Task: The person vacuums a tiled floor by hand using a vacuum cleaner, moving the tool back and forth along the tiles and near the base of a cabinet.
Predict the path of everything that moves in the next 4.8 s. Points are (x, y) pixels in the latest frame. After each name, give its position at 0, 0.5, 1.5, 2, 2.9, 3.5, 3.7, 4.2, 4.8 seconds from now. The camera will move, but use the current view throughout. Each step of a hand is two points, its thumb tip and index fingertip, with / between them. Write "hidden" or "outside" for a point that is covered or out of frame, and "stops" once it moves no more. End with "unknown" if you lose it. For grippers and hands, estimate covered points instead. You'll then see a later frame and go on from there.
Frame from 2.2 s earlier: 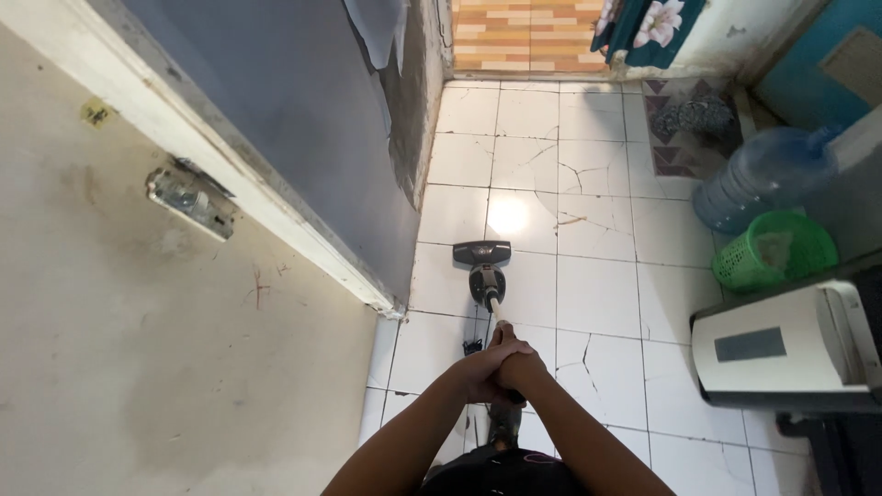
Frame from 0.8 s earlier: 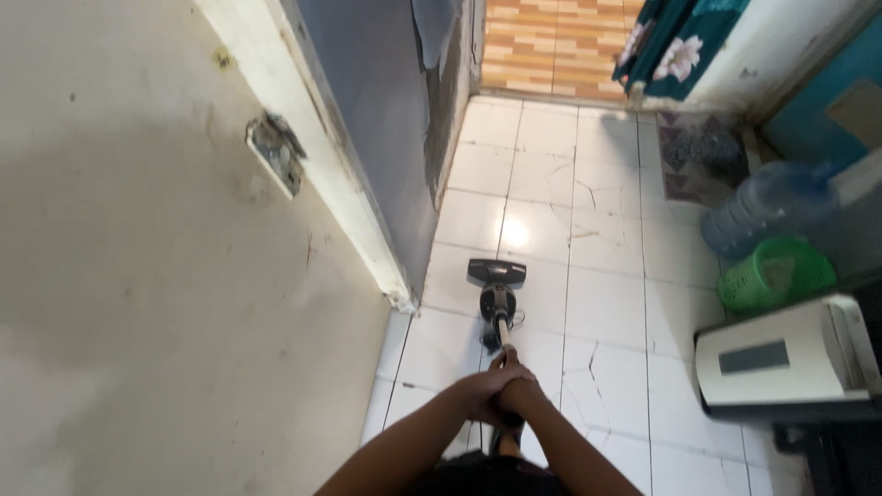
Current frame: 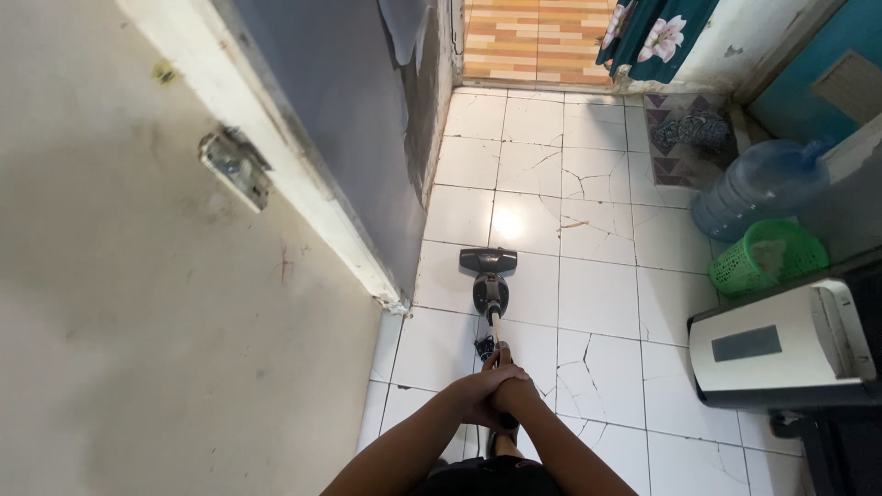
black stick vacuum cleaner: (491, 296) (496, 240) (492, 276) (487, 335) (490, 267) (488, 261) (492, 284) (493, 364) (490, 414)
left hand: (526, 372)/(527, 391) (530, 307)/(533, 328) (529, 343)/(531, 362) (537, 421)/(537, 440) (540, 345)/(541, 364) (544, 338)/(540, 354) (549, 362)/(537, 373) (562, 465)/(562, 482) outside
right hand: (489, 405)/(490, 363) (497, 353)/(498, 319) (489, 369)/(497, 334) (489, 430)/(500, 389) (514, 390)/(500, 347) (510, 374)/(510, 333) (518, 398)/(508, 365) (514, 475)/(520, 425) outside/(513, 485)

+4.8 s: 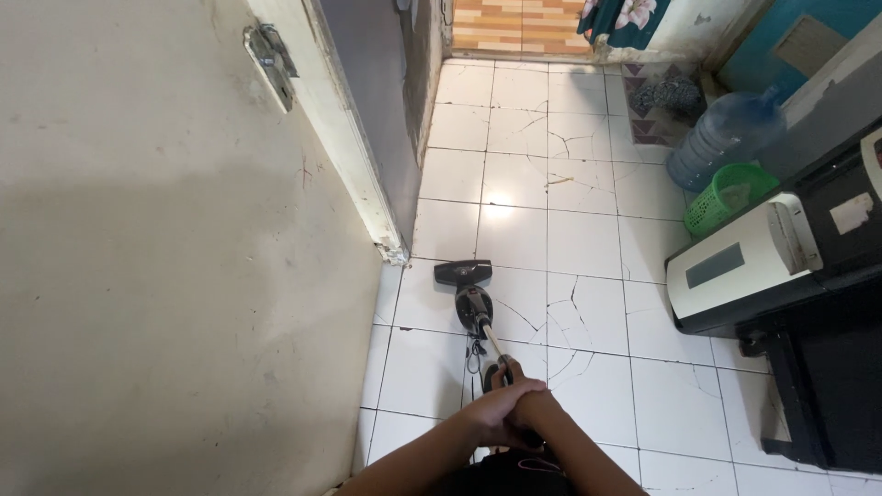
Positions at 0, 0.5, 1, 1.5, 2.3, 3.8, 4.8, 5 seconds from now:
black stick vacuum cleaner: (474, 309) (472, 267) (476, 244) (505, 302) (536, 359) (575, 338) (541, 313) (526, 299)
left hand: (541, 383)/(536, 405) (530, 335)/(537, 350) (540, 290)/(544, 313) (587, 354)/(587, 364) (645, 375)/(646, 382) (662, 310)/(663, 313) (609, 284)/(608, 287) (592, 267)/(594, 270)
right hand: (504, 405)/(499, 375) (501, 365)/(500, 336) (510, 332)/(503, 308) (549, 385)/(532, 358) (612, 410)/(581, 378) (644, 353)/(596, 325) unknown

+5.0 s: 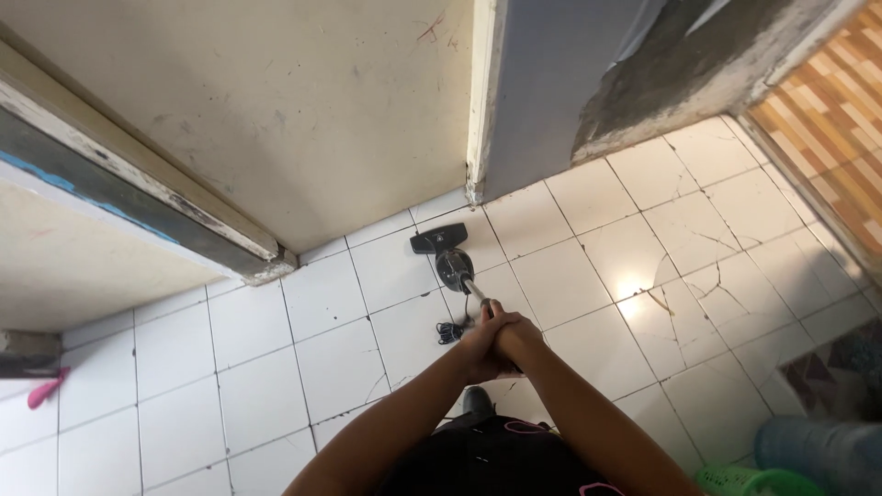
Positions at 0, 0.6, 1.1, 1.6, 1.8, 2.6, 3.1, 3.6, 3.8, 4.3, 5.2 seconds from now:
black stick vacuum cleaner: (456, 271) (458, 253) (445, 272) (433, 274) (428, 267) (433, 273) (432, 316) (432, 294) (436, 277) (432, 260) (408, 338)
left hand: (516, 313)/(526, 330) (519, 294)/(523, 311) (507, 314)/(461, 307) (483, 340)/(447, 325) (480, 337)/(443, 319) (486, 327)/(449, 312) (482, 383)/(445, 353) (490, 358)/(449, 339) (494, 332)/(450, 323) (494, 312)/(448, 311) (472, 405)/(428, 390)

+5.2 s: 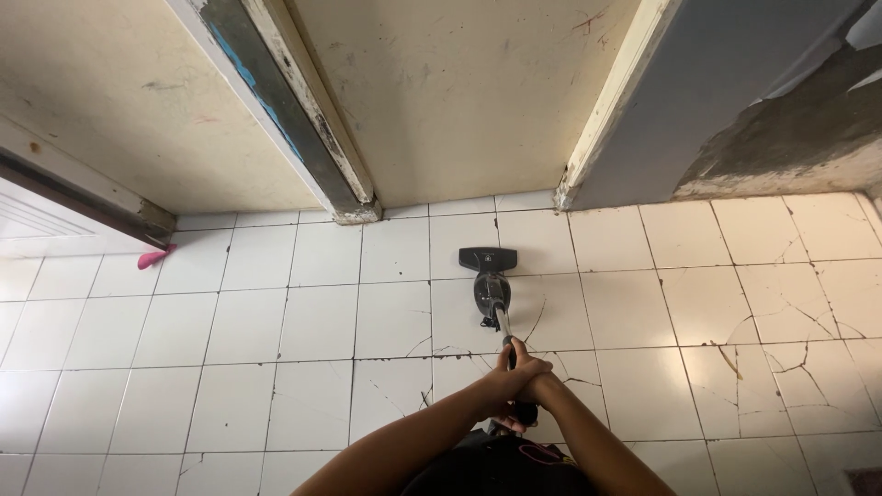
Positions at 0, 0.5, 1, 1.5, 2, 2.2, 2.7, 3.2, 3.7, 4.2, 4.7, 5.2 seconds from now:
black stick vacuum cleaner: (492, 293) (492, 273) (496, 248) (492, 255) (476, 300) (473, 306) (469, 288) (473, 253) (468, 260) (443, 303) (434, 318) (430, 285)
left hand: (546, 366)/(498, 345) (542, 343)/(501, 326) (547, 311)/(506, 301) (541, 321)/(503, 310) (529, 366)/(489, 348) (527, 376)/(486, 356) (520, 357)/(483, 340) (522, 327)/(486, 315) (521, 325)/(480, 316) (486, 377)/(451, 358) (470, 401)/(438, 376) (467, 360)/(437, 345)
right hand: (505, 384)/(517, 338) (500, 370)/(513, 321) (505, 342)/(513, 299) unknown

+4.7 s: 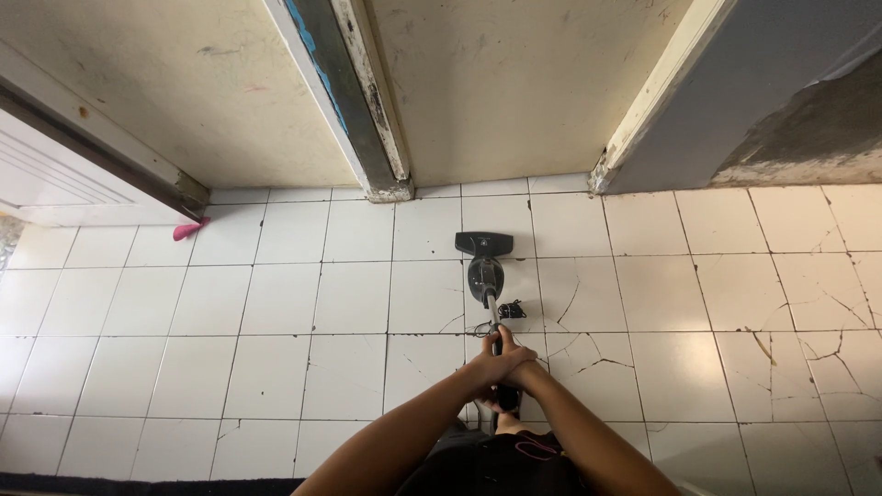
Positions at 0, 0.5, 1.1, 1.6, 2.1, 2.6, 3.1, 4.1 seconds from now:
black stick vacuum cleaner: (487, 280) (482, 248) (487, 222) (469, 255) (442, 283) (439, 257) (446, 226) (412, 269)
left hand: (532, 354)/(492, 334) (529, 315)/(490, 305) (535, 282)/(496, 275) (511, 314)/(477, 305) (471, 357)/(440, 338) (468, 327)/(441, 312) (481, 296)/(454, 285) (431, 332)/(410, 317)
right hand: (489, 377)/(506, 324) (487, 350)/(503, 301) (493, 323)/(504, 278) (473, 348)/(483, 300) (446, 378)/(460, 330) (437, 327)/(452, 314) (448, 320)/(461, 284) (406, 356)/(411, 336)

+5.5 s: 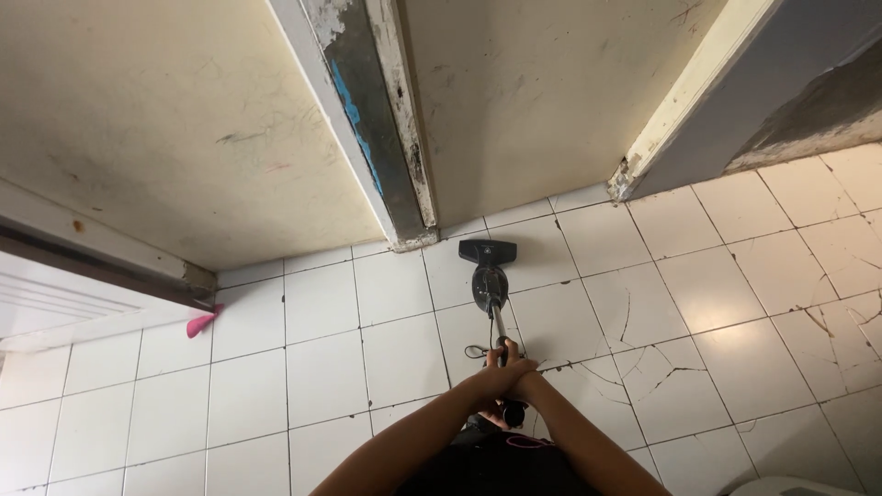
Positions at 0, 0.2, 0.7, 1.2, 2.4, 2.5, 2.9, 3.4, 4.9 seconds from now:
black stick vacuum cleaner: (491, 288) (490, 278) (469, 291) (431, 344) (478, 304) (490, 295) (528, 282) (486, 292) (485, 305)
left hand: (533, 365)/(493, 349) (530, 355)/(494, 341) (480, 374)/(473, 391) (413, 428)/(404, 448) (444, 364)/(441, 334) (452, 368)/(448, 331) (472, 352)/(473, 314) (429, 347)/(432, 351) (406, 343)/(392, 359)
right hand: (492, 399)/(488, 377) (491, 391)/(486, 365) (446, 373)/(474, 344) (401, 407)/(439, 389) (438, 338)/(451, 335) (445, 335)/(460, 332) (467, 325)/(485, 325) (437, 321)/(460, 332) (406, 344)/(427, 332)

